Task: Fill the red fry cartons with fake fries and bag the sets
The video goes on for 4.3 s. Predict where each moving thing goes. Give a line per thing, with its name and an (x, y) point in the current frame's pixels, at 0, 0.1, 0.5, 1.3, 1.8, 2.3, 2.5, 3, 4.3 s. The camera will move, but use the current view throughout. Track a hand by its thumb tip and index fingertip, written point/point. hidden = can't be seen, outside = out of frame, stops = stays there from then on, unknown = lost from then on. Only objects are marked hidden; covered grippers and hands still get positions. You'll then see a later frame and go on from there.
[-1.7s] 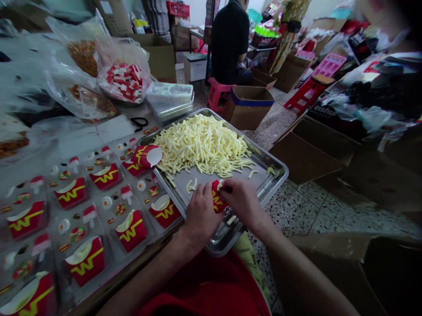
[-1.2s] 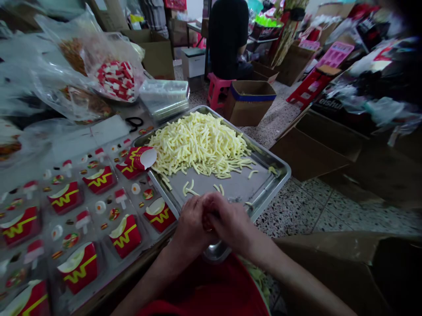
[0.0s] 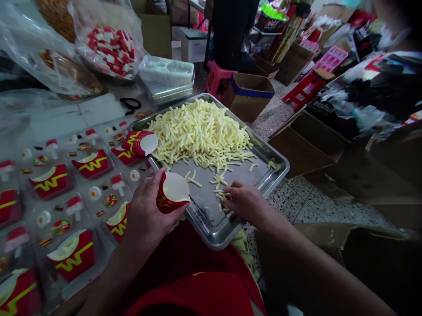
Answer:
red fry carton with yellow W: (173, 193) (180, 193) (181, 204) (204, 192) (200, 185) (196, 183) (197, 185) (176, 210) (173, 207)
small bunch of fake fries: (222, 193) (222, 196) (229, 189) (207, 175) (203, 179) (196, 173) (197, 179) (177, 209) (174, 204)
left hand: (184, 198)/(168, 168) (189, 201)/(177, 170) (190, 213)/(180, 182) (209, 201)/(196, 175) (205, 195)/(192, 167) (204, 186)/(190, 165) (200, 189)/(190, 168) (188, 216)/(171, 187) (183, 213)/(165, 182)
right hand: (226, 200)/(226, 199) (228, 198)/(227, 202) (233, 192)/(228, 191) (206, 179)/(211, 177) (215, 166)/(219, 165) (202, 184)/(193, 185) (201, 184)/(202, 179) (224, 184)/(224, 181) (210, 179)/(208, 185)

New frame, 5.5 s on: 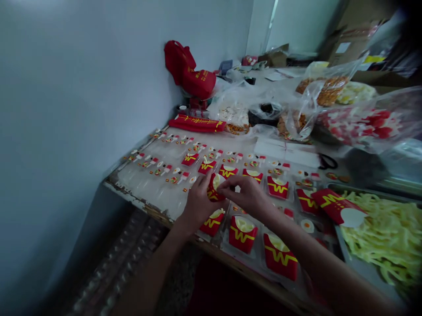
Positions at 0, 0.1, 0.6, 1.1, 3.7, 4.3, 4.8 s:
red fry carton with yellow W: (216, 187) (216, 188) (225, 180) hidden (177, 149) (178, 150) (179, 153)
red fry carton with yellow W: hidden hidden hidden (215, 192) (215, 192) (212, 190) (236, 189)
left hand: (225, 199)/(213, 169) (223, 197)/(215, 168) (222, 195)/(219, 173) (215, 181)/(214, 154) (179, 155)/(182, 147) (178, 153)/(181, 147) (180, 150)/(180, 146)
right hand: (222, 191)/(218, 192) (221, 191)/(218, 192) (233, 186)/(233, 191) (214, 175)/(213, 178) (290, 229)/(282, 226) (216, 202)/(219, 202) (236, 205)/(239, 208)

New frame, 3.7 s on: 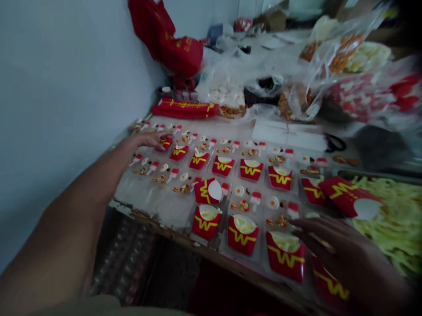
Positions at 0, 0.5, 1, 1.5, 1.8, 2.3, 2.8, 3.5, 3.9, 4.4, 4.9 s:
red fry carton with yellow W: (208, 191) (206, 192) (234, 196) (369, 296) outside outside outside outside outside outside outside
right hand: (301, 237)/(291, 231) (213, 204)/(216, 202) (236, 211)/(239, 215) (349, 305)/(348, 311) outside outside outside unknown

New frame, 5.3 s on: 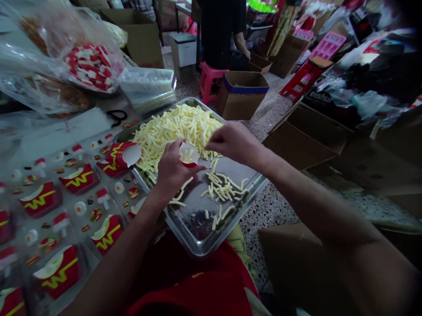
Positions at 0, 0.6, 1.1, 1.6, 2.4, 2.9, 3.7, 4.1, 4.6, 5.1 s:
red fry carton with yellow W: (189, 156) (168, 171) (175, 175) (167, 155) (120, 181) (148, 199) (111, 215) outside outside hidden
small bunch of fake fries: (188, 155) (166, 169) hidden hidden (117, 183) (144, 201) hidden hidden hidden hidden
left hand: (203, 166)/(186, 142) (183, 179)/(162, 152) (182, 185)/(173, 162) (172, 155)/(162, 139) (145, 185)/(117, 162) (164, 208)/(145, 179) (115, 216)/(87, 198) outside unknown
right hand: (206, 153)/(211, 157) (214, 176)/(215, 175) (194, 168)/(194, 165) (163, 152)/(160, 150) (172, 198)/(173, 199) (182, 196)/(185, 197) (107, 215)/(99, 227) outside (4, 246)/(23, 237) outside

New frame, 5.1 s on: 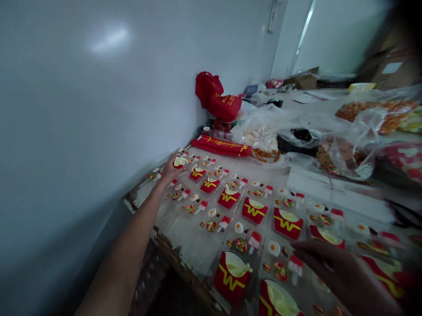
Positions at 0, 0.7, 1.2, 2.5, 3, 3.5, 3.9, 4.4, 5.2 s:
red fry carton with yellow W: (179, 163) (165, 173) (156, 181) (172, 188) (180, 187) (184, 164) (183, 171) (179, 171) hidden
left hand: (190, 167)/(181, 156) (173, 176)/(166, 164) (164, 184)/(157, 171) (176, 195)/(167, 177) (181, 192)/(176, 174) (187, 167)/(183, 160) (184, 171)/(180, 166) unknown
right hand: (283, 243)/(278, 240) (194, 167)/(194, 168) (195, 166)/(195, 167) (176, 179)/(176, 178) (179, 186)/(172, 187) (182, 163)/(185, 165) (185, 168)/(185, 169) unknown

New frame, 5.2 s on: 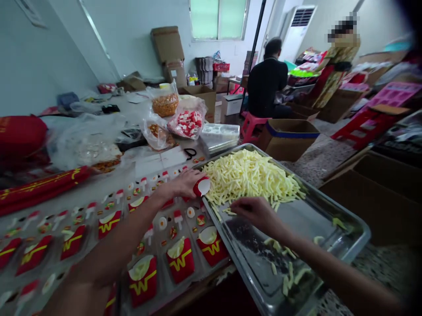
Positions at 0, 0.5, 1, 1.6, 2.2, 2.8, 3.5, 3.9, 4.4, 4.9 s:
red fry carton with yellow W: (202, 186) (205, 184) (216, 179) (205, 199) (229, 224) (246, 220) (259, 219) (266, 212) (241, 210) (231, 216)
stack of nested red fry cartons: (194, 187) (196, 183) (197, 178) (191, 190) stops
small bunch of fake fries: hidden hidden (237, 209) (232, 207) (231, 215) hidden hidden hidden (247, 212) (236, 218)
left hand: (196, 197)/(209, 175) (208, 195)/(211, 173) (210, 191)/(209, 169) (210, 209)/(200, 184) (228, 237)/(228, 212) (256, 232)/(241, 202) (259, 228)/(255, 202) (270, 225)/(261, 186) (254, 220)/(236, 191) (243, 224)/(226, 194)
right hand: (233, 208)/(230, 210) (210, 183)/(212, 188) (225, 183)/(228, 185) (236, 212)/(237, 213) (233, 226)/(233, 228) (257, 223)/(253, 215) (261, 217)/(266, 225) (271, 208)/(272, 214) (305, 241)/(301, 243) (305, 219)/(301, 221)

